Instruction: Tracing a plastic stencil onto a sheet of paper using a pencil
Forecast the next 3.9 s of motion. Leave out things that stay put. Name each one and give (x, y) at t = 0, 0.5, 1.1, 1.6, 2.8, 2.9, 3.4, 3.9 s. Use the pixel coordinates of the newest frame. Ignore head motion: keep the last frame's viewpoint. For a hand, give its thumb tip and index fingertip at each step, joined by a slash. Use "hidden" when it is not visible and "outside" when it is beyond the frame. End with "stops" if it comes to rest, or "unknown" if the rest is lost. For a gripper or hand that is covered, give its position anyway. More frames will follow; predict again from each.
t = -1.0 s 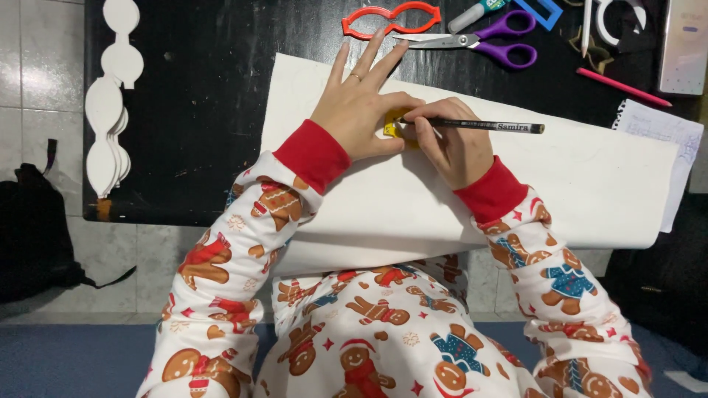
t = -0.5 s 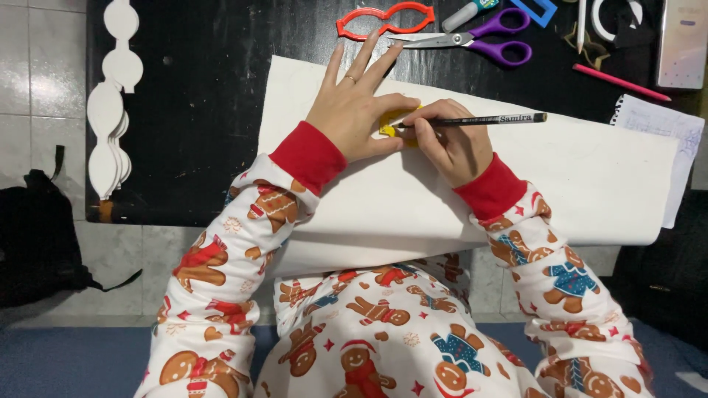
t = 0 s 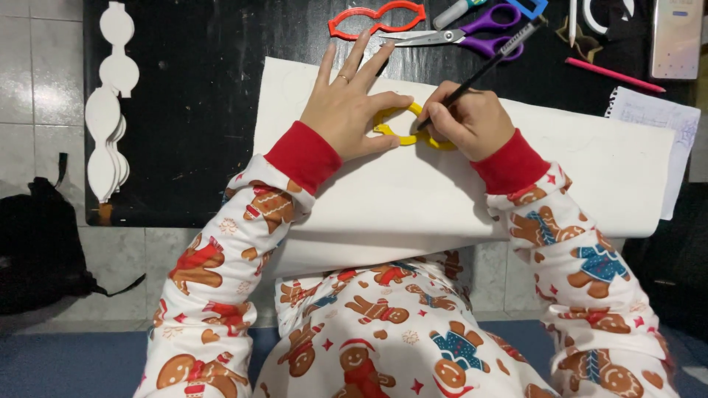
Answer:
black pencil: (476, 76) (486, 71) (502, 85) (522, 73) (469, 113) (468, 113) (471, 148) (496, 136)
right hand: (431, 104)/(421, 121) (443, 97)/(432, 116) (455, 108)/(442, 126) (478, 104)/(476, 132) (417, 115)/(405, 110) (415, 116)/(405, 111) (430, 123)/(424, 122) (448, 122)/(440, 121)

